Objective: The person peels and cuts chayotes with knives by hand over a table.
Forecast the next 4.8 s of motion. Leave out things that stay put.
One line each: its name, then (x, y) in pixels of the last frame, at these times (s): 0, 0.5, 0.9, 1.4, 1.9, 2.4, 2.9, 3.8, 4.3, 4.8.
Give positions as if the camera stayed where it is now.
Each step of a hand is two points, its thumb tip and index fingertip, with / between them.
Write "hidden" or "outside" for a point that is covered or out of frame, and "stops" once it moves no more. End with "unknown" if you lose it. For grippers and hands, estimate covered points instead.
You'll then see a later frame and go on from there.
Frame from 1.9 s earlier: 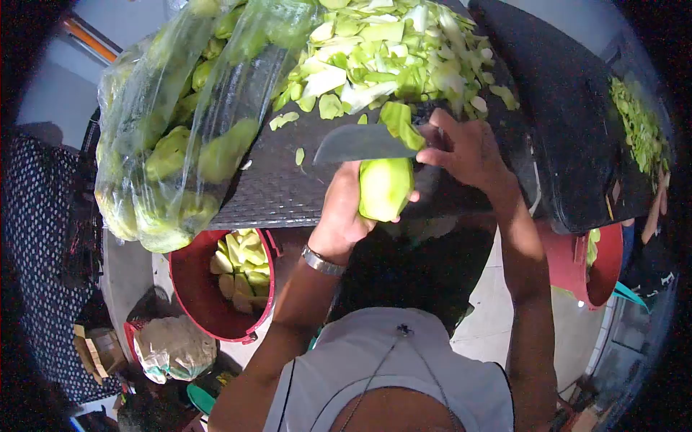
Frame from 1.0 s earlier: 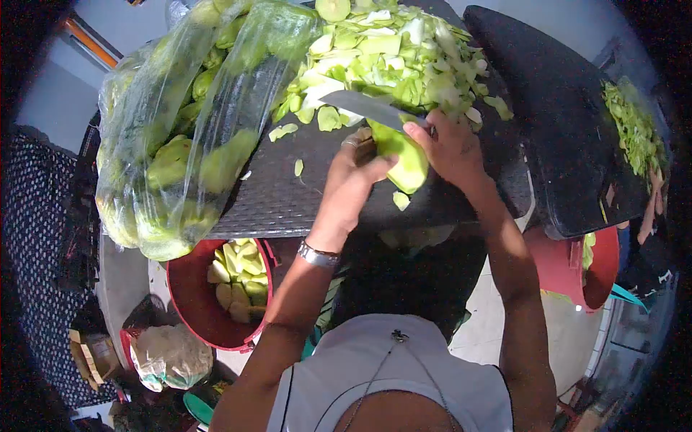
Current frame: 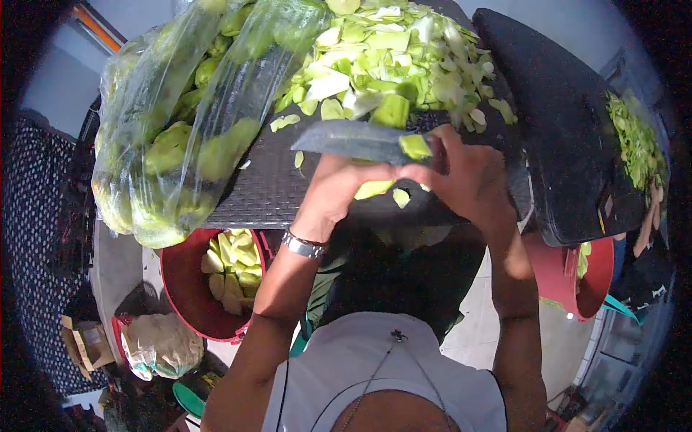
large knife with red handle: (384, 145) (390, 142) (408, 103) (362, 174) (378, 183) (398, 126) (368, 123) (372, 182) (414, 104) (360, 202)
green chayote: (383, 151) (387, 174) (355, 151) (361, 154) (368, 157) (368, 176) (357, 165) (369, 165) (367, 177) (370, 161)
left hand: (396, 174)/(390, 147) (412, 191)/(395, 162) (354, 144)/(358, 134) (354, 184)/(361, 143) (372, 204)/(357, 142) (377, 210)/(376, 147) (350, 154)/(361, 142) (340, 152)/(375, 156) (345, 153)/(382, 161) (344, 140)/(383, 142)
right hand: (406, 168)/(441, 150) (414, 166)/(444, 146) (428, 119)/(454, 125) (390, 193)/(412, 181) (399, 205)/(429, 178) (416, 145)/(440, 135) (382, 142)/(411, 148) (395, 205)/(425, 182) (431, 132)/(451, 130) (381, 227)/(412, 202)

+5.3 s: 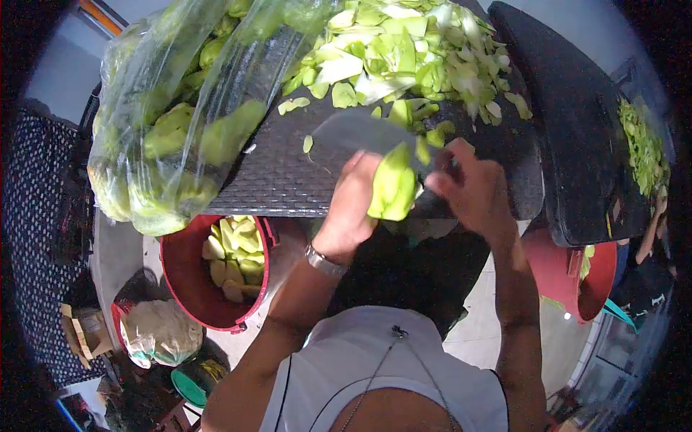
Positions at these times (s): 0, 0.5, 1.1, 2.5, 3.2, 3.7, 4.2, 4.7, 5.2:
large knife with red handle: (395, 143) (401, 136) (414, 128) (378, 179) (394, 140) (400, 120) (413, 129) (383, 170) (370, 194)
green chayote: (393, 186) (394, 184) (392, 183) (393, 145) (393, 180) (384, 157) (381, 162) (380, 147) (387, 148)
left hand: (374, 132)/(404, 144) (374, 140)/(407, 153) (369, 143)/(411, 157) (367, 125)/(397, 127) (369, 139)/(406, 143) (361, 116)/(390, 118) (358, 120)/(381, 119) (354, 125)/(370, 125) (365, 118)/(397, 127)
right hand: (423, 178)/(448, 163) (424, 169)/(445, 149) (436, 151)/(457, 133) (400, 208)/(430, 182) (431, 161)/(438, 141) (420, 161)/(441, 154) (425, 171)/(454, 161) (414, 192)/(442, 180) (389, 229)/(423, 190)

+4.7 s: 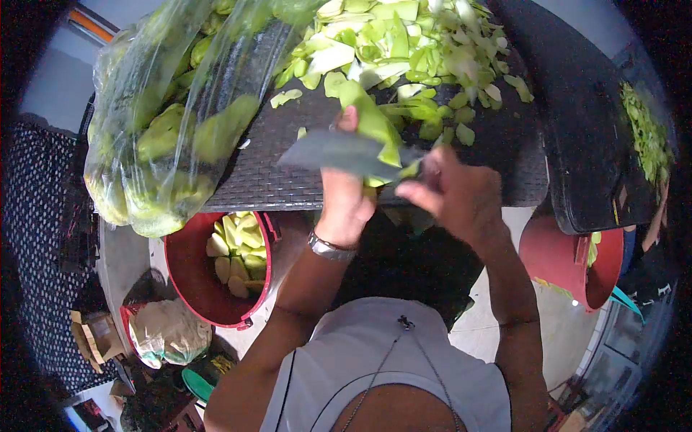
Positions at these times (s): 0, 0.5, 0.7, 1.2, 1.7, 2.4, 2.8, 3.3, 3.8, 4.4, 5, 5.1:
large knife with red handle: (378, 159) (365, 184) (363, 188) (363, 193) (382, 149) (375, 176) (394, 138) (378, 159) (455, 84) (367, 181) (416, 136) (417, 136)
green chayote: (374, 135) (381, 136) (381, 137) (382, 139) (383, 138) (387, 128) (384, 148) (396, 130) (375, 142) (386, 130) (380, 147) (379, 146)
left hand: (345, 113)/(363, 113) (356, 105)/(390, 113) (354, 107)/(389, 118) (359, 109)/(391, 118) (356, 104)/(388, 106) (355, 107)/(389, 104) (349, 116)/(382, 113) (368, 116)/(394, 113) (348, 116)/(386, 121) (357, 112)/(396, 115) (353, 120)/(387, 117) (354, 122)/(386, 120)
right hand: (412, 180)/(440, 166) (386, 220)/(420, 177) (386, 220)/(419, 183) (386, 221)/(419, 184) (418, 181)/(443, 167) (409, 193)/(439, 173) (425, 165)/(450, 149) (401, 188)/(433, 161) (471, 126)/(483, 118) (394, 208)/(428, 179) (440, 160)/(468, 141) (437, 161)/(464, 143)

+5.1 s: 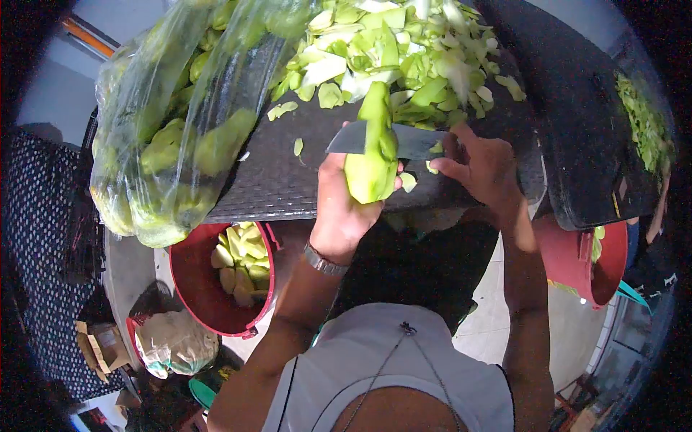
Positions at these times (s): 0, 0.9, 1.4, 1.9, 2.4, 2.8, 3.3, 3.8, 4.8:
large knife with red handle: (409, 141) (364, 174) (398, 116) (436, 65) (433, 81) (428, 99) (364, 133) (308, 152) (273, 177)
green chayote: (371, 153) (381, 130) (371, 153) (377, 147) (346, 143) (353, 161) (344, 186) (289, 179) (257, 203)
pile of green chayote peels: (387, 54) (387, 54) (387, 54) (387, 54) (387, 54) (387, 54) (387, 54) (372, 50) (350, 44)
left hand: (345, 131)/(377, 128) (356, 110)/(396, 107) (343, 122)/(386, 126) (386, 165)/(382, 130) (357, 138)/(357, 118) (353, 157)/(363, 134) (331, 184)/(364, 152) (269, 181)/(306, 144) (235, 217)/(276, 169)
right hand: (429, 165)/(456, 145) (385, 208)/(421, 171) (422, 145)/(445, 141) (451, 108)/(462, 108) (452, 132)/(466, 112) (436, 132)/(465, 128) (397, 159)/(415, 140) (379, 134)/(422, 75) (349, 136)/(322, 117)

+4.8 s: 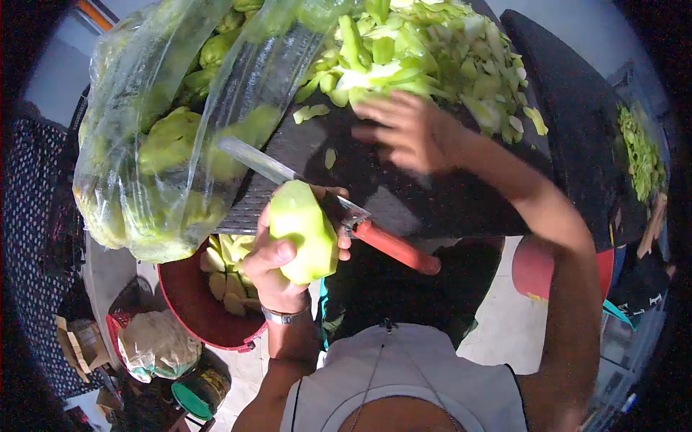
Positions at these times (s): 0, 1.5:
large knife with red handle: (324, 201) (525, 134)
green chayote: (303, 231) (417, 159)
pile of green chayote peels: (411, 56) (450, 66)
left hand: (282, 251)/(320, 189) (400, 124)/(424, 120)
right hand: (388, 153)/(363, 129) (498, 179)/(496, 160)

